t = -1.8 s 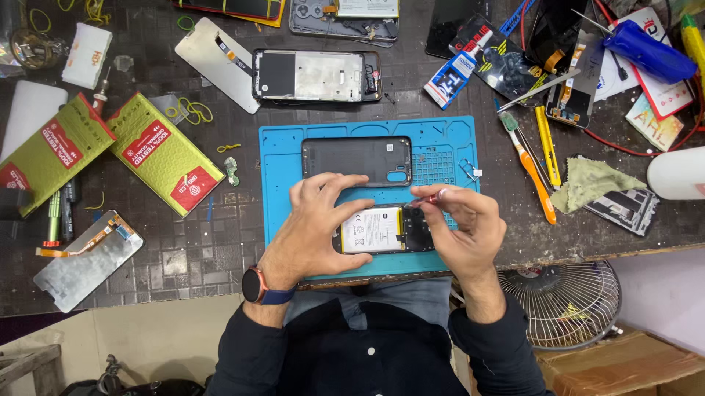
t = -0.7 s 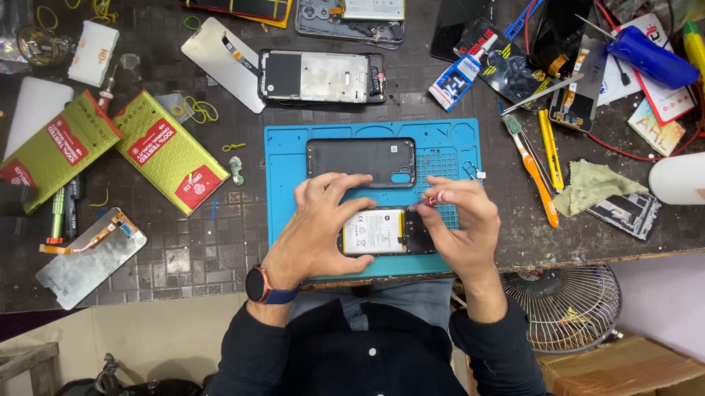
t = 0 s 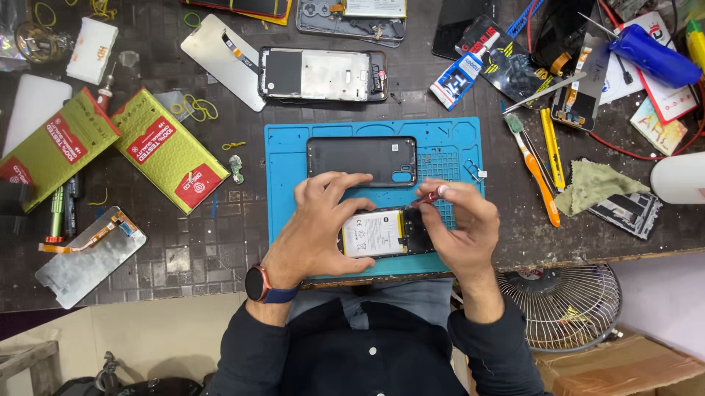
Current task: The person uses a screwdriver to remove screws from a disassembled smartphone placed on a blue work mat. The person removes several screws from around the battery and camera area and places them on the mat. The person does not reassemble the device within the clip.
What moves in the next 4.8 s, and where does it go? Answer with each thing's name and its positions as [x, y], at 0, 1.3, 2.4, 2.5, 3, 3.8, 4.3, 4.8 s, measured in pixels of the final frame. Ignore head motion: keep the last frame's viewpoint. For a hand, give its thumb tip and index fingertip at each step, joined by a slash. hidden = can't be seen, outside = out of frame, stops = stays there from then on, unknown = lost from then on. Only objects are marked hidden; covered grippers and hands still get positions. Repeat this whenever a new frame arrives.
small red precision screwdriver: [430, 197] [448, 209] [425, 223] stops
left hand: [368, 266]/[371, 212] [395, 261]/[396, 214] [392, 265]/[395, 214] stops
right hand: [420, 208]/[446, 190] [434, 217]/[472, 200] [409, 238]/[432, 220] [412, 229]/[434, 218] [422, 227]/[434, 219] [424, 225]/[442, 214] [428, 223]/[446, 209] [425, 232]/[441, 219]

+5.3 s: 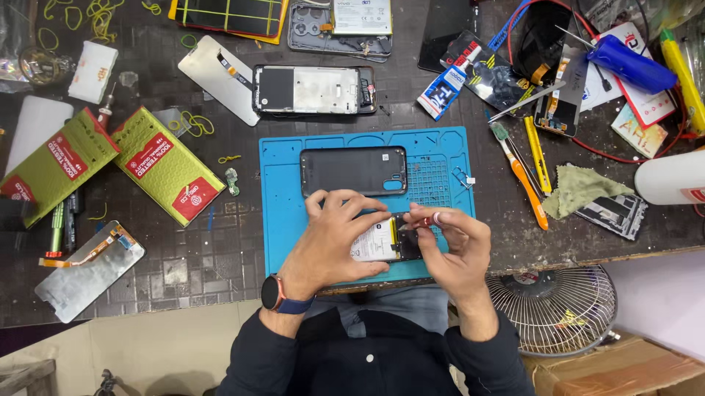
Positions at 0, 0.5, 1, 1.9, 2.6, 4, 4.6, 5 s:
small red precision screwdriver: [424, 221] [426, 222] [431, 225] [422, 239] [417, 241] [420, 250] [422, 254] [425, 249]
left hand: [384, 272]/[386, 221] [384, 273]/[386, 220] [386, 243]/[384, 236] [346, 192]/[346, 180] [335, 190]/[334, 169] [337, 199]/[334, 178] [344, 205]/[332, 169] [345, 207]/[320, 161]
right hand: [418, 227]/[440, 210] [412, 229]/[443, 212] [424, 229]/[463, 210] [409, 241]/[439, 236] [406, 246]/[423, 240] [403, 246]/[424, 239] [404, 256]/[429, 243] [408, 248]/[431, 235]

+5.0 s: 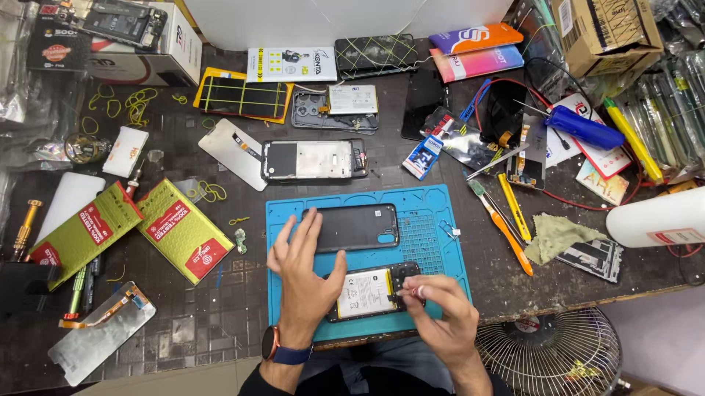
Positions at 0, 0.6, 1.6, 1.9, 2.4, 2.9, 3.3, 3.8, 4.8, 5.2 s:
small red precision screwdriver: [415, 291] [415, 290] [413, 286] [421, 276] [444, 277] [430, 283] [426, 284] [430, 283] stops
left hand: [342, 256]/[318, 215] [344, 255]/[307, 207] [376, 292]/[375, 262] [386, 303]/[382, 285] [381, 294]/[377, 286] [382, 295]/[377, 286] [382, 296]/[377, 285] [381, 297]/[376, 284] stops
right hand: [400, 292]/[418, 276] [399, 288]/[420, 275] [402, 292]/[422, 274] [411, 286]/[441, 254] [432, 283]/[469, 266] [419, 287]/[443, 280] [419, 288]/[432, 276] [424, 287]/[438, 279] [426, 283]/[442, 271] [427, 283]/[443, 270]

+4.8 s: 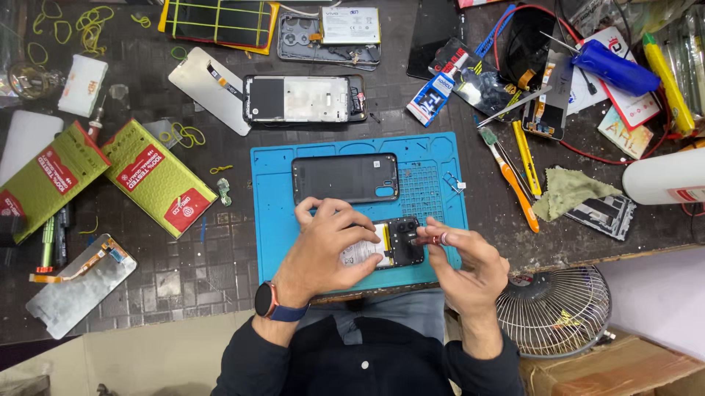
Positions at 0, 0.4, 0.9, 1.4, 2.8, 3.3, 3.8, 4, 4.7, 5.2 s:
small red precision screwdriver: [434, 239] [434, 239] [432, 244] [436, 236] [433, 214] [427, 214] stops
left hand: [378, 261]/[373, 246] [376, 264]/[373, 247] [377, 264]/[372, 248] [378, 262]/[373, 248] [380, 261]/[372, 246] [379, 272]/[372, 248] stops
right hand: [428, 244]/[447, 232] [429, 244]/[449, 232] [424, 250]/[451, 241] [423, 239]/[455, 227] [430, 218]/[456, 205] [419, 219]/[442, 207] [417, 221]/[432, 213] [427, 216]/[437, 206] stops

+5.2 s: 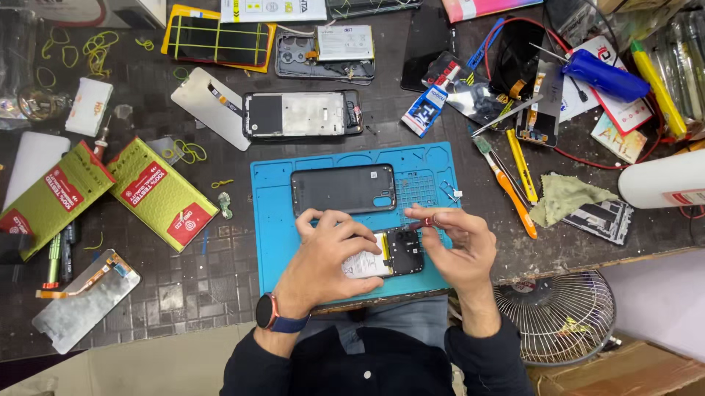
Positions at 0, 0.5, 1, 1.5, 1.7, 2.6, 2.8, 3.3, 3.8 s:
small red precision screwdriver: [425, 222] [422, 224] [422, 224] [426, 223] [426, 224] [426, 221] [425, 220] [437, 223] [438, 231]
left hand: [376, 286]/[373, 258] [377, 286]/[373, 257] [378, 286]/[374, 256] [377, 285]/[374, 257] [377, 286]/[373, 257] [376, 286]/[372, 258] [377, 285]/[372, 257] [380, 267]/[371, 246] [372, 254]/[371, 250]
right hand: [422, 229]/[438, 212] [420, 229]/[434, 215] [422, 228]/[435, 216] [419, 225]/[440, 215] [427, 228]/[445, 217] [416, 228]/[439, 212] [420, 227]/[444, 212] [428, 231]/[463, 209] [432, 235]/[472, 215]

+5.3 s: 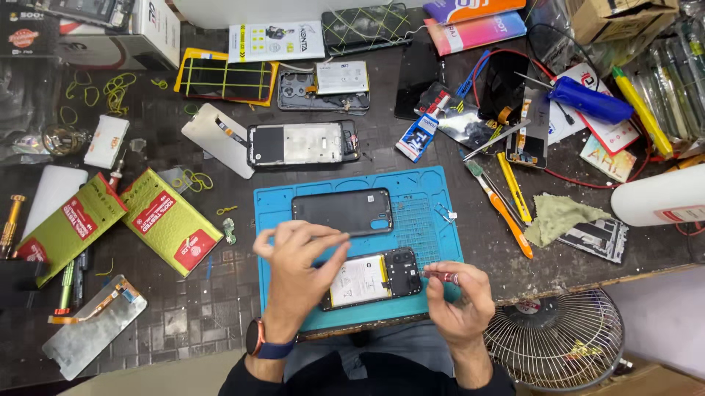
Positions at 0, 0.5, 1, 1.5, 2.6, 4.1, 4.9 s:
left hand: [346, 248]/[343, 241] [341, 236]/[332, 208] [359, 252]/[359, 232] [360, 252]/[358, 233] [356, 254]/[356, 236] [360, 257]/[359, 241] [361, 260]/[359, 243]
right hand: [432, 277]/[465, 271] [431, 276]/[455, 269] [424, 280]/[449, 274] [437, 274]/[455, 260] [437, 271]/[458, 259] [440, 271]/[467, 261] [430, 275]/[464, 258]

